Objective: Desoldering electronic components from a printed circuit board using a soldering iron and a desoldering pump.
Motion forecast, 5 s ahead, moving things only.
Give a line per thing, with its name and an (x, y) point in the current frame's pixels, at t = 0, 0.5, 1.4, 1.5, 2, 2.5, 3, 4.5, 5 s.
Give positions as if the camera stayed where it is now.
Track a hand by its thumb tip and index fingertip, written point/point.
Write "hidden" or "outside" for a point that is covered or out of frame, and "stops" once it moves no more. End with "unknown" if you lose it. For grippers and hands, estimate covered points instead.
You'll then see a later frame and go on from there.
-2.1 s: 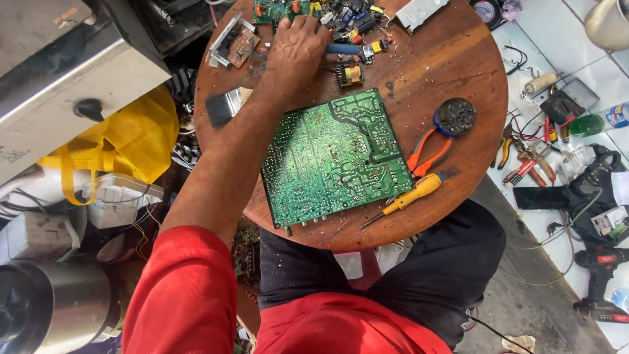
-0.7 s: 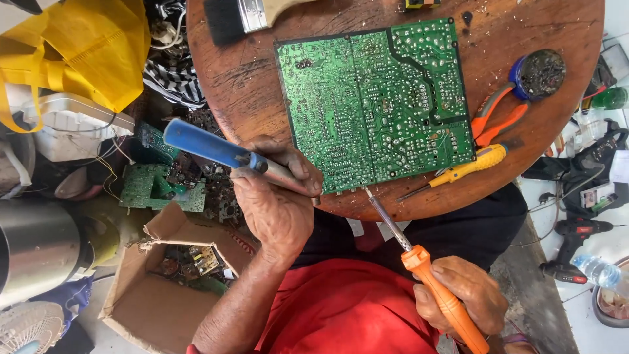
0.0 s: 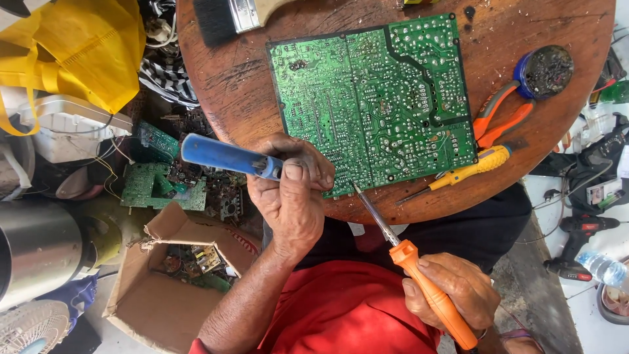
blue and silver desoldering pump: (263, 166) (264, 164) (280, 159) (280, 159) (285, 158) (282, 155) (289, 148) (311, 151) (322, 154)
orange-handled soldering iron: (409, 260) (410, 261) (408, 260) (407, 261) (412, 257) (424, 248) stops
left hand: (295, 165)/(287, 148) (282, 174)/(284, 145) (298, 163)/(304, 132) (298, 163)/(304, 132) (302, 163)/(308, 128) (295, 158)/(293, 125) (296, 155)/(301, 112) (342, 159)/(325, 138) (351, 155)/(341, 143)
right hand: (409, 277)/(424, 267) (410, 278)/(425, 269) (409, 276)/(422, 267) (409, 277)/(423, 268) (413, 278)/(427, 262) (435, 268)/(439, 248) stops

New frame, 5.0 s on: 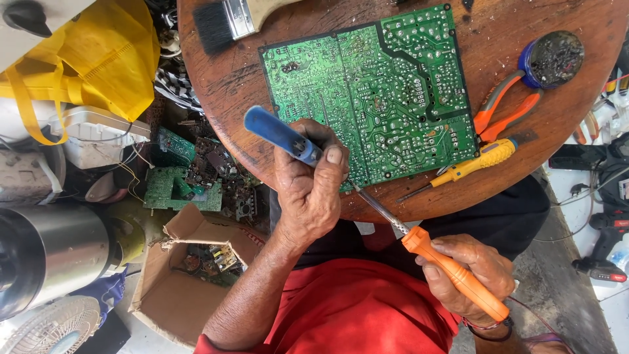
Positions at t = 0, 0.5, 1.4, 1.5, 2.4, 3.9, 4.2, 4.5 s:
blue and silver desoldering pump: (309, 152) (298, 151) (302, 160) (270, 163) (223, 186) (208, 179) (261, 160) (292, 149)
orange-handled soldering iron: (421, 244) (421, 244) (432, 251) (438, 252) (435, 253) (436, 256) (429, 254) (427, 252)
left hand: (336, 153)/(327, 141) (319, 153)/(319, 138) (323, 164)/(326, 133) (297, 160)/(293, 141) (186, 218)/(247, 185) (236, 176)/(212, 164) (284, 158)/(267, 137) (301, 169)/(309, 131)
right hand: (429, 263)/(438, 244) (429, 264)/(435, 245) (440, 275)/(449, 249) (445, 275)/(456, 252) (441, 274)/(452, 256) (439, 278)/(455, 263) (432, 276)/(443, 258) (430, 275)/(442, 258)

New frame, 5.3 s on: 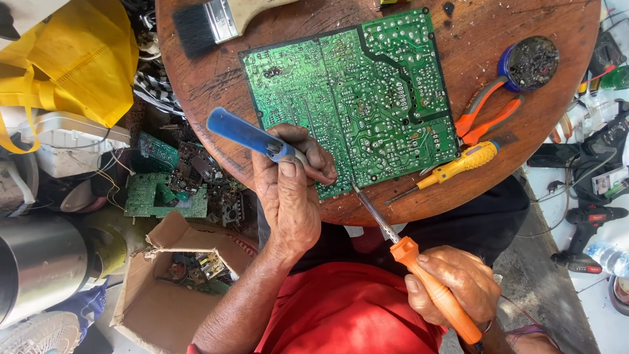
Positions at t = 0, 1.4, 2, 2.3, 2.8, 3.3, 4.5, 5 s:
blue and silver desoldering pump: (280, 150) (292, 142) (312, 145) (329, 152) (216, 201) (211, 200) (236, 190) (278, 165)
orange-handled soldering iron: (409, 256) (408, 256) (409, 256) (418, 265) (428, 266) (407, 259) stops
left hand: (286, 160)/(301, 137) (301, 151)/(308, 120) (321, 154)/(326, 124) (340, 166)/(345, 135) (146, 243)/(251, 207) (176, 214)/(239, 200) (222, 207)/(242, 166) (284, 179)/(293, 148)
right hand: (411, 276)/(425, 261) (409, 279)/(419, 262) (412, 276)/(423, 263) (420, 286)/(435, 274) (436, 287)/(444, 271) (410, 281)/(421, 264) stops

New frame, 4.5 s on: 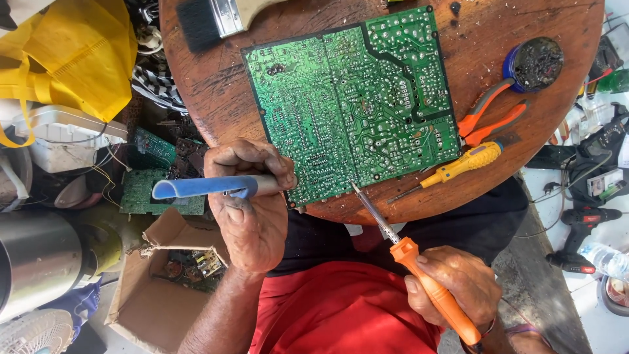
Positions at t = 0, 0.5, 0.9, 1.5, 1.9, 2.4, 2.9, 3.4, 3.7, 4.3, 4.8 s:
blue and silver desoldering pump: (244, 186) (287, 160) (325, 152) (294, 163) (166, 225) (226, 224) (230, 212) (268, 183) (273, 175) (276, 173) (276, 168)
left hand: (232, 203)/(250, 162) (294, 175)/(302, 144) (340, 170)/(340, 132) (315, 183)/(314, 168) (88, 281)/(201, 220) (203, 233)/(222, 202) (207, 222)/(240, 188) (259, 203)/(293, 175) (270, 193)/(294, 157) (270, 193)/(299, 148) (280, 191)/(296, 145)
right hand: (412, 277)/(420, 262) (411, 277)/(421, 263) (414, 277)/(424, 263) (419, 280)/(432, 267) (409, 287)/(421, 268) (405, 284)/(418, 270) (402, 279)/(411, 264) (404, 279)/(414, 262) (401, 281)/(412, 262) (401, 281)/(411, 263) (406, 279)/(416, 259)

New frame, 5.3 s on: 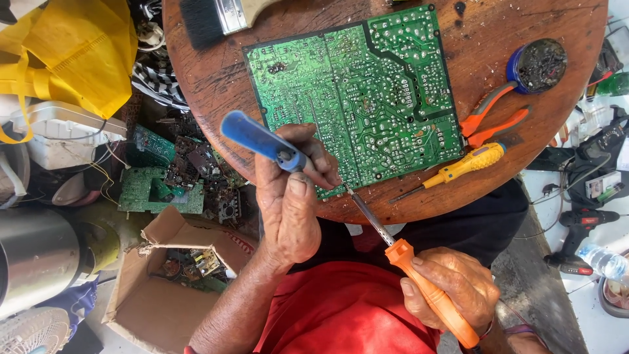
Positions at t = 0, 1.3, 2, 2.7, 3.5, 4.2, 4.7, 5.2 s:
blue and silver desoldering pump: (290, 158) (247, 160) (279, 156) (266, 157) stops
left hand: (298, 178)/(307, 131) (253, 179)/(265, 133) (290, 175)/(297, 133) (278, 175)/(282, 132) stops
right hand: (406, 278)/(418, 261) (397, 281)/(410, 267) (401, 280)/(414, 269) (400, 282)/(407, 267) (398, 279)/(408, 266) (398, 281)/(412, 270) (396, 283)/(407, 269) (396, 284)/(405, 267)

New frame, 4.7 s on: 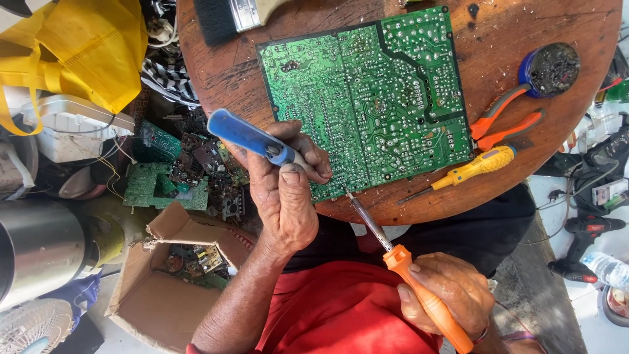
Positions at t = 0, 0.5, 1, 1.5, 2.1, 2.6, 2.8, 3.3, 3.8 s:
blue and silver desoldering pump: (277, 152) (277, 153) (276, 154) (277, 153) (287, 159) (283, 157) (284, 156) (282, 154) (300, 154)
orange-handled soldering iron: (401, 263) (401, 262) (401, 264) (399, 264) (386, 271) (393, 271) (395, 267) (405, 259) (410, 256)
left hand: (290, 171)/(296, 130) (289, 170)/(295, 129) (288, 171)/(294, 130) (289, 172)/(295, 131) (300, 177)/(301, 134) (296, 176)/(299, 134) (297, 175)/(299, 132) (296, 174)/(298, 130) (311, 173)/(316, 129)
right hand: (403, 284)/(415, 270) (403, 284)/(412, 268) (402, 286)/(412, 269) (399, 286)/(411, 269) (382, 288)/(391, 279) (388, 290)/(400, 278) (392, 286)/(404, 275) (409, 278)/(419, 265) (414, 275)/(426, 263)

